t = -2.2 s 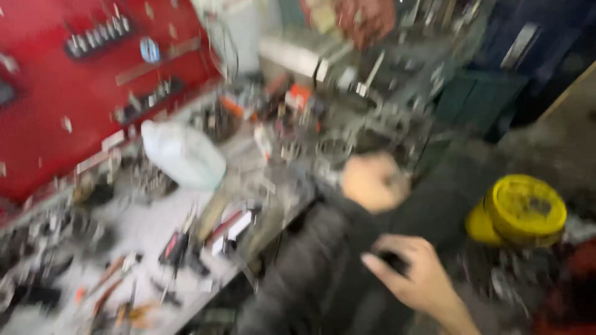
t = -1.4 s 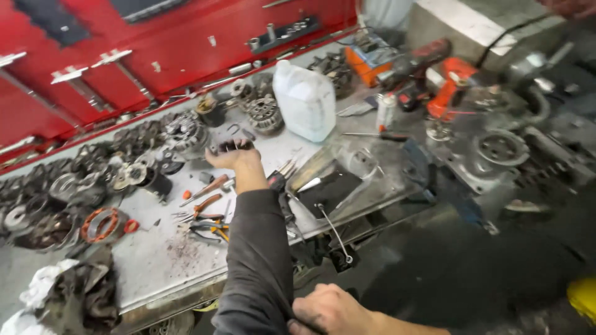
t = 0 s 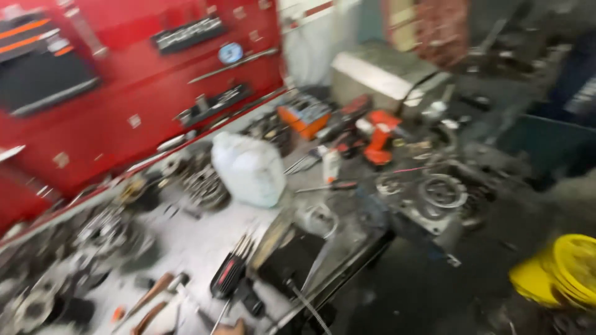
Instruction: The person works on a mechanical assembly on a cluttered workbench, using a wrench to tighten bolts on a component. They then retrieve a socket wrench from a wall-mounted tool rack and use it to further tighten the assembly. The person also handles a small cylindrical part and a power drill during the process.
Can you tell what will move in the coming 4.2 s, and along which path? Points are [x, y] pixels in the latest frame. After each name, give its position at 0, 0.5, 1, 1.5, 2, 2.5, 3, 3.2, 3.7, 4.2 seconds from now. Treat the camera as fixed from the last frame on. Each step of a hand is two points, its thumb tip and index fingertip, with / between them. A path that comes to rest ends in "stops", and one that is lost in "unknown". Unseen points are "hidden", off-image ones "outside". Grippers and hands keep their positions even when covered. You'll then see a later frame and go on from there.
metal T-handle socket wrench: [285, 295] [338, 275] [416, 264] [365, 254] [343, 237] [363, 244] [388, 231] [388, 223] [393, 212] [392, 215]
cut plastic tray with black oil: [296, 249] [296, 249] [296, 249] [296, 249] [296, 242] [297, 226] stops

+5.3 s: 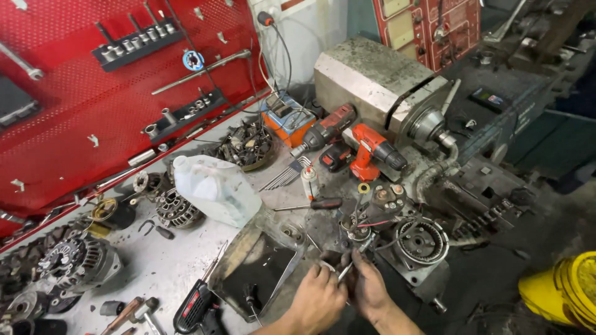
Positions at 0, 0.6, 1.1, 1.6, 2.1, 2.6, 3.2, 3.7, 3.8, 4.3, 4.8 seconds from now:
left hand: [338, 302]/[332, 292] [342, 278]/[336, 289] [337, 317]/[311, 271] [314, 279]/[324, 278] [334, 312]/[332, 289] [330, 294]/[322, 282] [343, 285]/[326, 254] [344, 285]/[345, 266] [347, 287]/[347, 270] [349, 282]/[339, 259] [351, 284]/[353, 264]
right hand: [358, 254]/[347, 256] [356, 249]/[347, 265] [349, 256]/[341, 257] [348, 262]/[338, 257] [346, 258]/[341, 253] [350, 258]/[344, 251] [351, 260]/[349, 249] [348, 257]/[343, 251] [352, 258]/[346, 251] stops

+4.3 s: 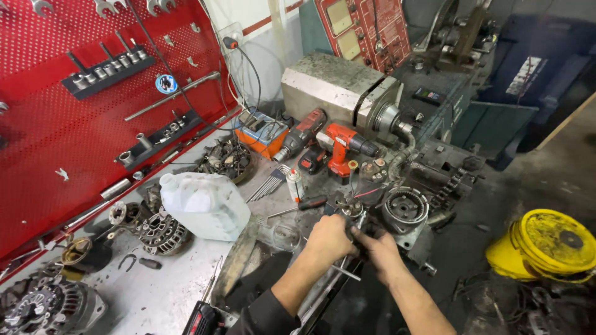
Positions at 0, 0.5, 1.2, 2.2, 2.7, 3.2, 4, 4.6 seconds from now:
metal T-handle socket wrench: [348, 248] [350, 246] [347, 258] [307, 228] [314, 241] [334, 238] [325, 236] [327, 231]
left hand: [354, 254]/[341, 236] [357, 255]/[354, 239] [347, 270]/[356, 255] [317, 230]/[314, 232] [322, 229]/[322, 225] [342, 214]/[348, 211] [341, 204]/[341, 203] [339, 203]/[331, 211]
right hand: [355, 230]/[352, 225] [355, 231]/[350, 226] [369, 216]/[362, 215] [345, 258]/[341, 260] [328, 268]/[319, 270] [333, 261]/[324, 257] [322, 251]/[314, 245] [318, 245]/[312, 242]

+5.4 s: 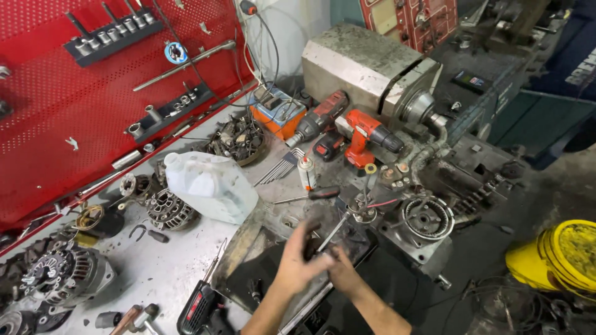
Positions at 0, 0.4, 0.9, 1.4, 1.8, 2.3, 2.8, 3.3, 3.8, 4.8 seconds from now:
metal T-handle socket wrench: [332, 234] [335, 230] [335, 230] [334, 225] [337, 228] [336, 230] [337, 222] [332, 228] stops
left hand: [330, 250]/[321, 218] [337, 248]/[327, 243] [343, 253]/[328, 233] [331, 242]/[331, 243] [311, 219]/[318, 225] [324, 272]/[319, 236] [338, 252]/[330, 236] [329, 231]/[319, 230] [330, 267]/[331, 244] [328, 259]/[322, 250]
right hand: [323, 255]/[318, 245] [317, 258]/[313, 249] [322, 255]/[318, 249] [320, 240]/[321, 245] [316, 241]/[314, 251] [329, 235]/[317, 242] [344, 229]/[334, 244] [349, 232]/[337, 234] [345, 220]/[339, 216] [343, 219]/[336, 214]

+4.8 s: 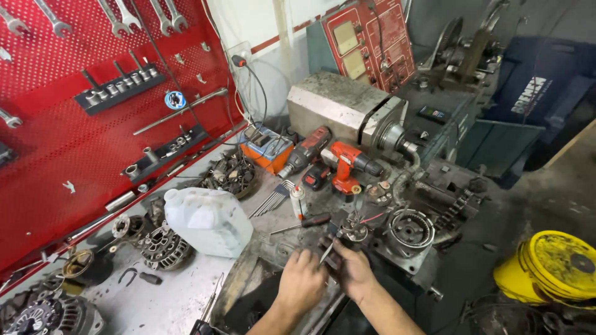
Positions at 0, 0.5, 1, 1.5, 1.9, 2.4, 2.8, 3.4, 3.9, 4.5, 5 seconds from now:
metal T-handle socket wrench: [328, 251] [328, 259] [326, 255] [326, 260] [326, 258] [327, 257] [329, 260] [325, 254] [327, 257] [332, 252] [328, 265]
left hand: [327, 280]/[321, 272] [330, 280]/[311, 258] [322, 265]/[325, 269] [326, 293]/[320, 269] [310, 267]/[291, 255] [321, 281]/[309, 263] [306, 271]/[295, 257] [318, 288]/[314, 257] [303, 260]/[301, 264] [322, 292]/[326, 277] [318, 278]/[287, 253]

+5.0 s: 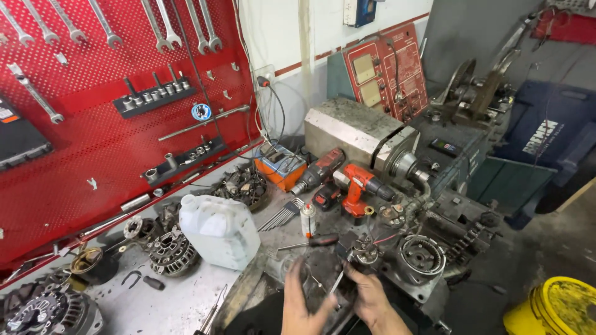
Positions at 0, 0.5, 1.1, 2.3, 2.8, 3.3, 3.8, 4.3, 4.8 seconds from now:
metal T-handle socket wrench: [337, 281] [334, 271] [338, 280] hidden hidden [376, 320] outside [327, 302] [319, 290]
left hand: [328, 290]/[299, 263] [327, 287]/[324, 280] [333, 252]/[334, 250] [346, 255]/[349, 253] [341, 256]/[346, 260] [325, 267]/[319, 265] [324, 304]/[314, 300] outside outside

